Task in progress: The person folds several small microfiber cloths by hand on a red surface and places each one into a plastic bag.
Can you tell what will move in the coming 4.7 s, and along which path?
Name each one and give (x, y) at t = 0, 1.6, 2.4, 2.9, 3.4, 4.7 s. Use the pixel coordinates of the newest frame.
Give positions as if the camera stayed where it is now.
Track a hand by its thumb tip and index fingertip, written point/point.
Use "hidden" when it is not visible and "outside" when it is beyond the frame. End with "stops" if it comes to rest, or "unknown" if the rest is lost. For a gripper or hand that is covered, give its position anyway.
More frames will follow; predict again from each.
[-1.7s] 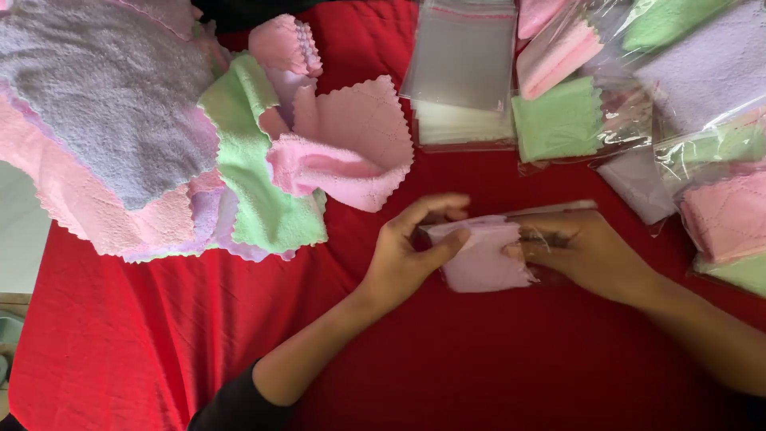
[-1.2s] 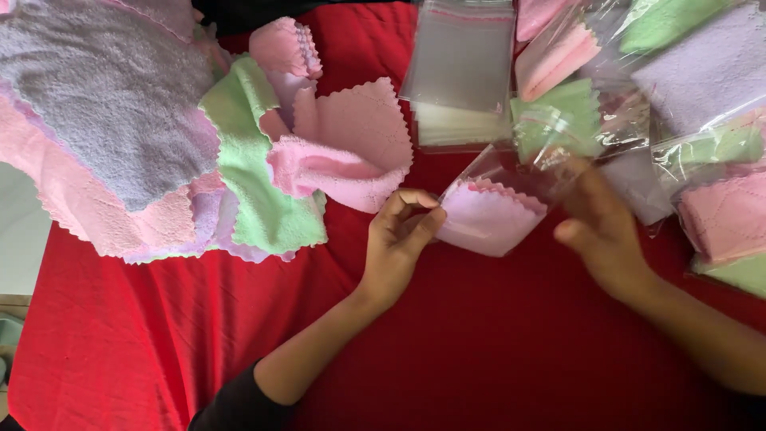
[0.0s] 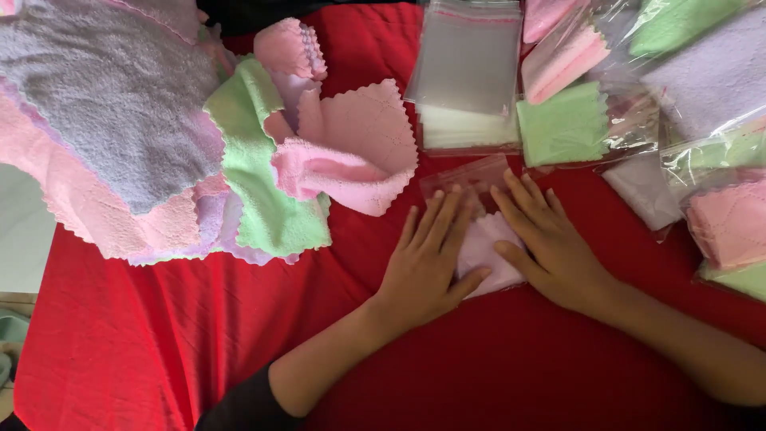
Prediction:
pink and lilac microfiber cloth: (352, 150) (352, 150) (351, 150) (378, 155) (517, 302) (499, 263)
left hand: (490, 267)/(470, 202) (494, 290)/(478, 210) (415, 207)/(417, 199) (419, 201)/(421, 200) (517, 426)/(517, 402) (420, 229)/(409, 200)
right hand: (497, 243)/(492, 189) (753, 113)/(747, 100) (501, 297)/(487, 257) (523, 260)/(499, 235) (535, 247)/(534, 205) (590, 225)/(600, 210)

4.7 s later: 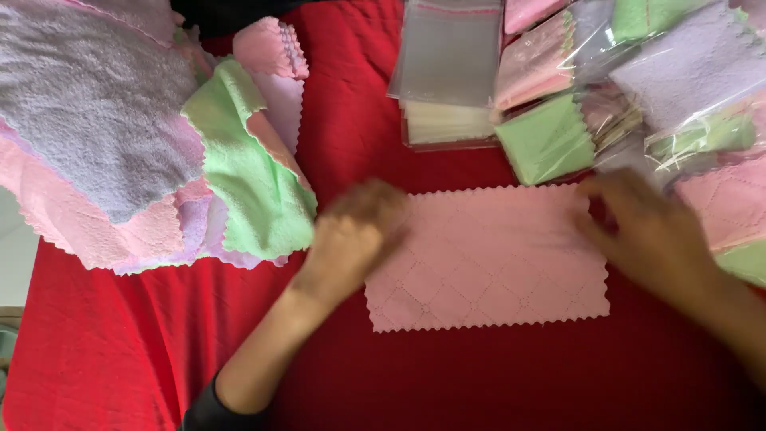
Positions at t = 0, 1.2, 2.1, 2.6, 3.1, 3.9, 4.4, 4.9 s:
pink and lilac microfiber cloth: (488, 257) (487, 286) (481, 277) (493, 276) (508, 271) stops
left hand: (410, 226)/(397, 198) (482, 308)/(477, 241) (378, 230)/(353, 222) (429, 232)/(430, 227) (474, 226)/(482, 210) (439, 203)/(437, 186) (441, 214)/(443, 197) (464, 241)/(471, 213)
right hand: (578, 215)/(587, 200) (513, 291)/(493, 235) (533, 292)/(536, 221) (526, 299)/(518, 232) (533, 290)/(526, 234) (477, 365)/(463, 354) (520, 267)/(523, 249) (530, 249)/(535, 243)

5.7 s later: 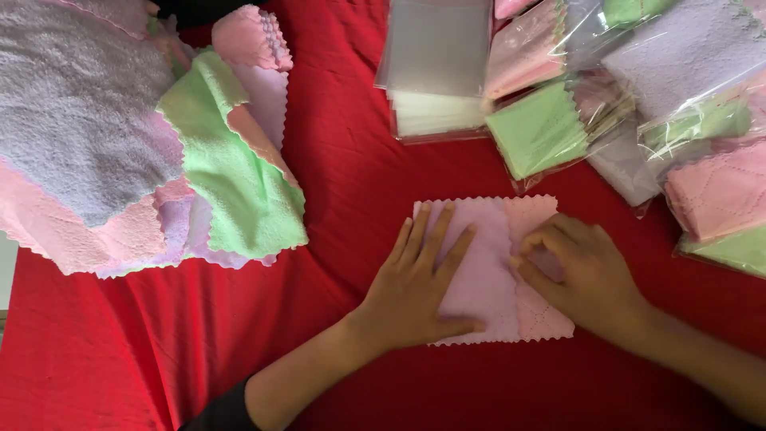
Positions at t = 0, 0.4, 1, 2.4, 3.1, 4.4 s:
pink and lilac microfiber cloth: (493, 271) (485, 270) (492, 267) (455, 266) (458, 272) (458, 247)
left hand: (487, 327)/(471, 228) (481, 330)/(456, 221) (499, 375)/(527, 310) (429, 214)/(425, 197) (441, 240)/(467, 219) (435, 264)/(409, 282)
right hand: (516, 266)/(528, 258) (485, 289)/(492, 212) (529, 233)/(522, 195) (456, 351)/(451, 324) (481, 301)/(455, 253) (506, 261)/(496, 261)

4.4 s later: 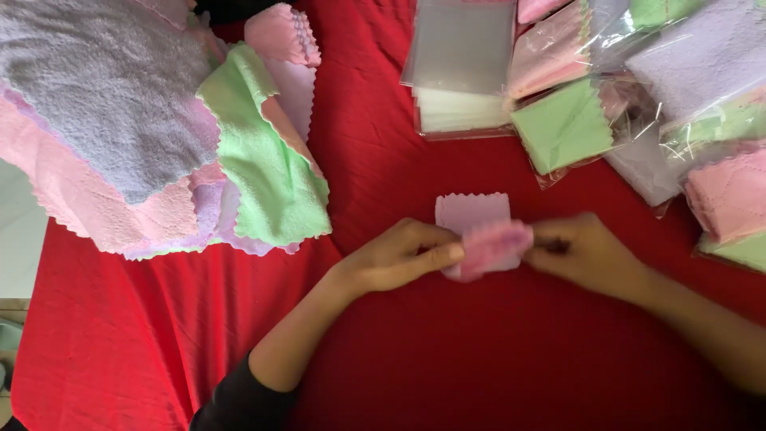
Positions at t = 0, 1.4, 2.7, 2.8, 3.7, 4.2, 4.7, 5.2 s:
pink and lilac microfiber cloth: (479, 239) (481, 256) (477, 263) (476, 259) (476, 256) (485, 254) (479, 257) (519, 249)
clear plastic bag: hidden (457, 79) (451, 211) (422, 200) (369, 154) (369, 154) (372, 155) (416, 203)
left hand: (461, 252)/(432, 271) (460, 240)/(457, 232) (457, 210)/(458, 172) (417, 191)/(426, 152) (450, 215)/(448, 181) (484, 266)/(470, 210) (399, 205)/(410, 187) (442, 245)/(455, 245)
right hand: (524, 257)/(514, 257) (495, 88)/(489, 113) (491, 226)/(484, 218) (492, 225)/(483, 215) (475, 304)/(470, 249) (491, 281)/(484, 217) (497, 266)/(491, 212) (532, 256)/(527, 244)

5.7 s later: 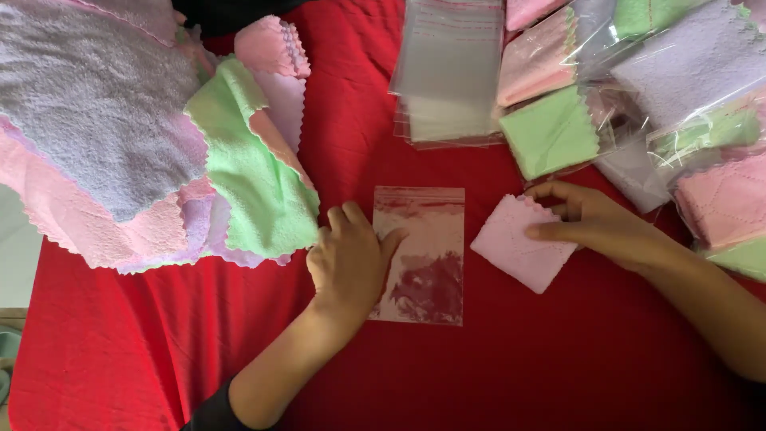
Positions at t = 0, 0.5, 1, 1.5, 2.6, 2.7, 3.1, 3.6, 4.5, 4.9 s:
pink and lilac microfiber cloth: (524, 243) (541, 233) (549, 206) (529, 211) (499, 264) (501, 268) (488, 267) (466, 267) (480, 233) (485, 222)
clear plastic bag: (418, 255) (445, 309) (474, 298) (476, 290) (434, 280) (436, 284) (448, 275) (453, 267) (467, 227) (473, 210)
left hand: (408, 233)/(351, 229) (441, 262)/(430, 231) (480, 248)/(469, 241) (477, 260)/(466, 225) (470, 265)/(464, 215) (469, 263)/(463, 212) (470, 265)/(465, 213) (454, 233)/(445, 190) (506, 275)/(497, 230) (484, 256)/(463, 222)
right hand: (528, 232)/(517, 207) (564, 248)/(560, 188) (567, 213)/(578, 193) (548, 222)/(550, 193) (502, 262)/(496, 244) (501, 263)/(496, 250) (503, 272)/(492, 244) (491, 271)/(483, 254) (507, 254)/(505, 237) (511, 241)/(517, 236)

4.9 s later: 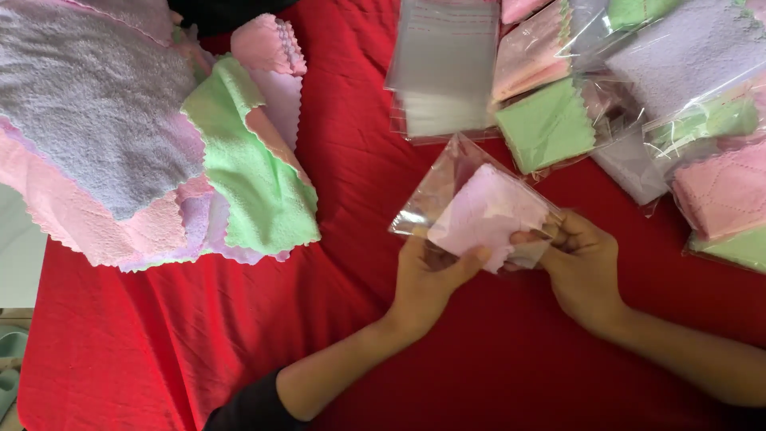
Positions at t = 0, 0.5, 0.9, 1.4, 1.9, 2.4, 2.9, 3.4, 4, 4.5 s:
pink and lilac microfiber cloth: (488, 218) (493, 217) (483, 245) (506, 239) (483, 266) (487, 260) (491, 264) outside outside outside
clear plastic bag: (476, 206) (508, 215) (505, 234) (528, 222) (479, 242) (476, 236) (487, 237) outside outside outside
left hand: (487, 253)/(466, 219) (457, 233)/(430, 178) (453, 244)/(459, 220) (483, 262)/(465, 221) (441, 210)/(426, 168) (489, 274)/(468, 215) (497, 286)/(470, 209) (493, 278)/(473, 212) (483, 271)/(457, 205) (316, 161)/(301, 118)
right hand: (514, 238)/(521, 232) (521, 231)/(519, 228) (569, 216)/(544, 210) (548, 224)/(544, 220) (540, 220)/(556, 155) (492, 261)/(491, 198) (516, 246)/(521, 256) (640, 194)/(639, 189) (616, 169)/(632, 154) (485, 293)/(456, 241)

